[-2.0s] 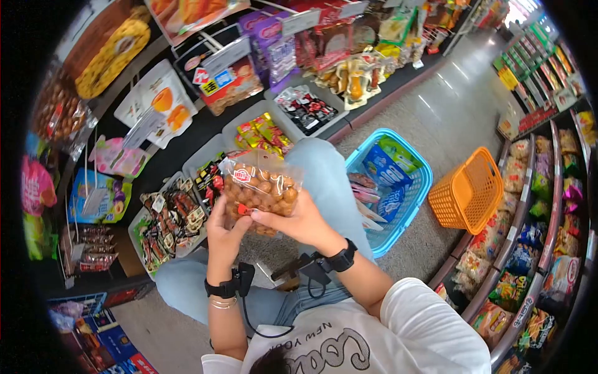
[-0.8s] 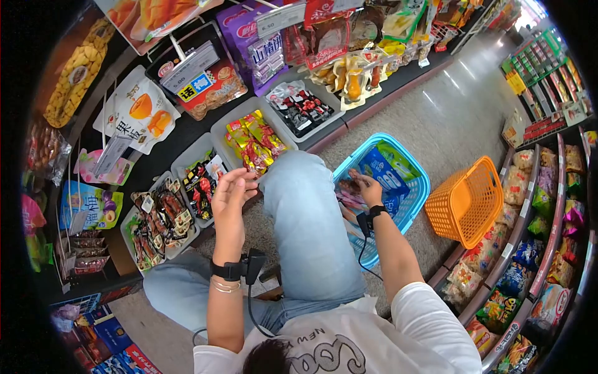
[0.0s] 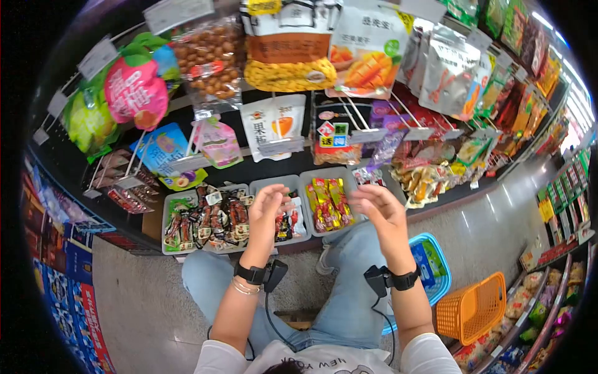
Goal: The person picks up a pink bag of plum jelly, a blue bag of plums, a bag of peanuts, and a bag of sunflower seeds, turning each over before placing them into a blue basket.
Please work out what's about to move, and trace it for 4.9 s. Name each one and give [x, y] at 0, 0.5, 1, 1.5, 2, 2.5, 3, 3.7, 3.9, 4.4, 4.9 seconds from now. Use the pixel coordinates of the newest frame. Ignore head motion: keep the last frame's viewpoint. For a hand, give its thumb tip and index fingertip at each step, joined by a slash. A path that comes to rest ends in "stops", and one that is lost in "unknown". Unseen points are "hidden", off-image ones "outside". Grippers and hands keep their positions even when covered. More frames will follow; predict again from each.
clear bag of peanuts: [210, 65] [210, 65] [210, 67] [203, 110] [263, 227] [280, 239] [274, 244] [277, 251] [278, 255] stops
left hand: [279, 194]/[284, 188] [198, 114]/[181, 101] [190, 109]/[194, 97] [191, 167]/[194, 147] [261, 241]/[268, 237] [279, 251]/[282, 246] [276, 251]/[278, 245] [276, 250]/[279, 245] [275, 249]/[278, 244] [278, 250]/[281, 246] [274, 247]/[277, 247]
right hand: [362, 204]/[361, 188] [215, 115]/[237, 91] [219, 102]/[230, 85] [223, 157]/[233, 132] [274, 259]/[277, 238] [283, 254]/[286, 244] [279, 261]/[281, 249] [281, 256]/[283, 245] [282, 257]/[284, 247] [288, 252]/[288, 246] [287, 250]/[287, 247]

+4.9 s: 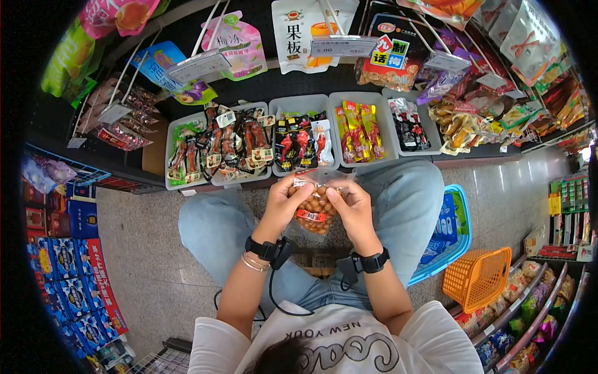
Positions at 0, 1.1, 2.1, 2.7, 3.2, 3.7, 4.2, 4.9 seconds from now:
clear bag of peanuts: [317, 202] [317, 201] [318, 200] [304, 189] [297, 168] [310, 164] [310, 163] [321, 162]
left hand: [310, 185]/[313, 184] [312, 187]/[314, 184] [313, 186]/[316, 186] [288, 173]/[292, 168] [311, 191]/[311, 174] [299, 175]/[304, 166] [301, 177]/[301, 165] [309, 183]/[309, 170]
right hand: [329, 190]/[328, 186] [329, 192]/[329, 190] [331, 192]/[329, 191] [310, 217]/[311, 192] [306, 212]/[311, 180] [322, 200]/[326, 186] [322, 199]/[327, 190] [331, 194]/[333, 186]

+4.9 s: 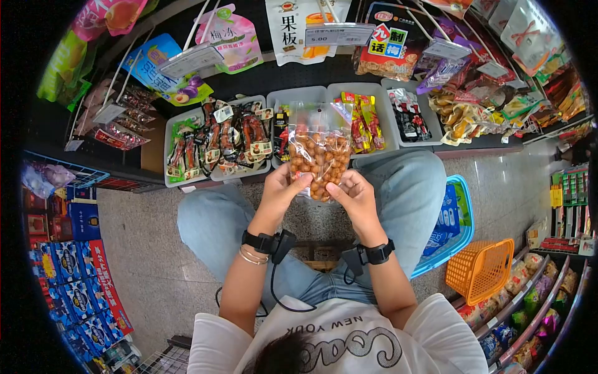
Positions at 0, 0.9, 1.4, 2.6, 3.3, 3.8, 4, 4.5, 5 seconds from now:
clear bag of peanuts: [320, 153] [328, 161] [327, 166] [309, 160] [332, 185] [487, 202] [476, 206] [427, 205] hidden
left hand: [308, 175]/[308, 162] [307, 171]/[309, 168] [312, 174]/[315, 164] [293, 161]/[303, 150] [301, 186]/[325, 175] [348, 188]/[361, 183] [346, 183]/[359, 180] [344, 187]/[355, 189] [330, 182]/[341, 181]
right hand: [330, 187]/[333, 178] [327, 186]/[329, 170] [334, 183]/[332, 169] [319, 202]/[320, 173] [346, 207]/[354, 171] [486, 210]/[491, 202] [473, 210]/[481, 209] [428, 211]/[430, 209] [470, 176]/[469, 176]

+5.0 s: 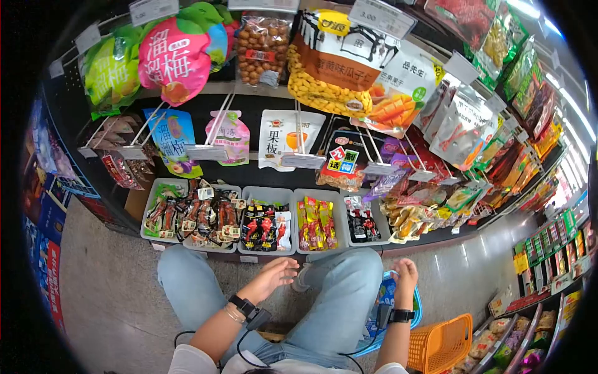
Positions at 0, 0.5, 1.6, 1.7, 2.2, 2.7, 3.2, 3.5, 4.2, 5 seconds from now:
white, brown and yellow bag of sunflower seeds: [340, 65] [340, 65] [346, 69] [350, 80] [300, 232] [286, 254] [291, 248] [261, 245] [271, 257] [285, 274]
left hand: [285, 262]/[293, 263] [283, 156]/[286, 138] [303, 93]/[304, 92] [302, 108]/[306, 106] [289, 245]/[290, 239] [280, 264]/[280, 258] [284, 271]/[274, 246] [263, 255]/[268, 248] [254, 248]/[268, 248] [273, 262]/[278, 268]
right hand: [401, 262]/[401, 262] [381, 149]/[380, 131] [382, 108]/[381, 99] [389, 120]/[390, 109] [303, 247]/[302, 237] [290, 274]/[290, 265] [283, 272]/[288, 258] [268, 281]/[277, 256] [293, 270]/[293, 269] [296, 271]/[294, 265]

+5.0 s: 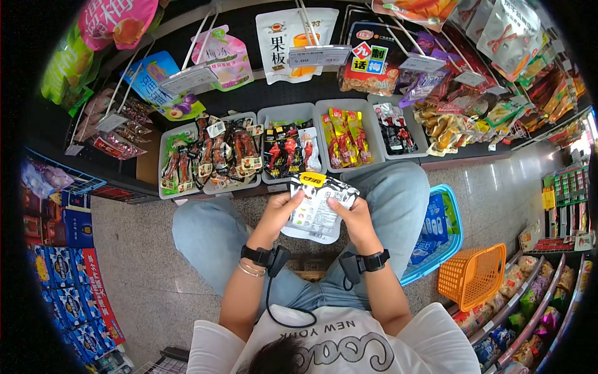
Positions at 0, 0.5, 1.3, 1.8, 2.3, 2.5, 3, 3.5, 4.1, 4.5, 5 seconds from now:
white, brown and yellow bag of sunflower seeds: [317, 208] [319, 207] [388, 218] [454, 223] [464, 231] [449, 235] [427, 236] hidden hidden hidden hidden
white, brown and yellow bag of sunflower seeds: outside outside outside outside outside outside outside outside outside outside [360, 97]
left hand: [301, 194]/[308, 200] [299, 193]/[307, 198] [363, 207]/[368, 208] [342, 186]/[347, 191] [352, 192]/[356, 189] [353, 193]/[356, 189] [344, 194]/[349, 191] [353, 141]/[360, 137] outside outside [328, 128]/[329, 103]
right hand: [330, 201]/[327, 194] [327, 204]/[324, 196] [411, 209]/[411, 207] [479, 229]/[479, 226] [478, 242]/[479, 239] [462, 239]/[464, 235] [444, 240]/[444, 237] [473, 168]/[472, 156] outside outside [375, 127]/[364, 106]

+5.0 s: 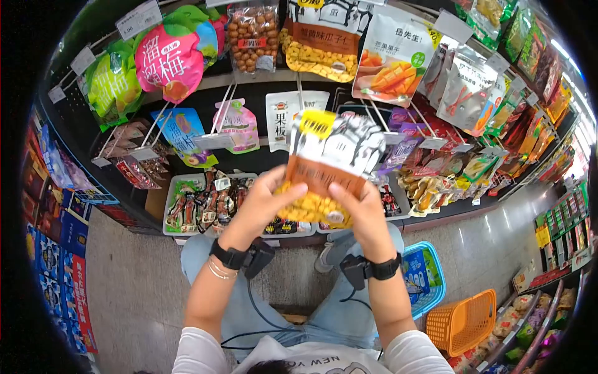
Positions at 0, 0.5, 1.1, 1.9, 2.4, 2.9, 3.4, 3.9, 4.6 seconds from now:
white, brown and yellow bag of sunflower seeds: [329, 168] [305, 236] [307, 243] [304, 248] [304, 250] [302, 246] [299, 235] [295, 241] [300, 246]
left hand: [305, 187]/[308, 172] [300, 243]/[301, 239] [302, 246]/[302, 244] [303, 246]/[304, 242] [303, 248]/[304, 244] [298, 242]/[295, 234] [306, 248]/[303, 236] [292, 235]/[294, 233] [299, 243]/[299, 239]
right hand: [333, 187]/[330, 174] [306, 243]/[305, 238] [309, 249]/[307, 244] [309, 248]/[309, 244] [309, 248]/[309, 244] [301, 256]/[299, 248] [301, 261]/[301, 237] [312, 245]/[308, 245] [308, 250]/[307, 245]

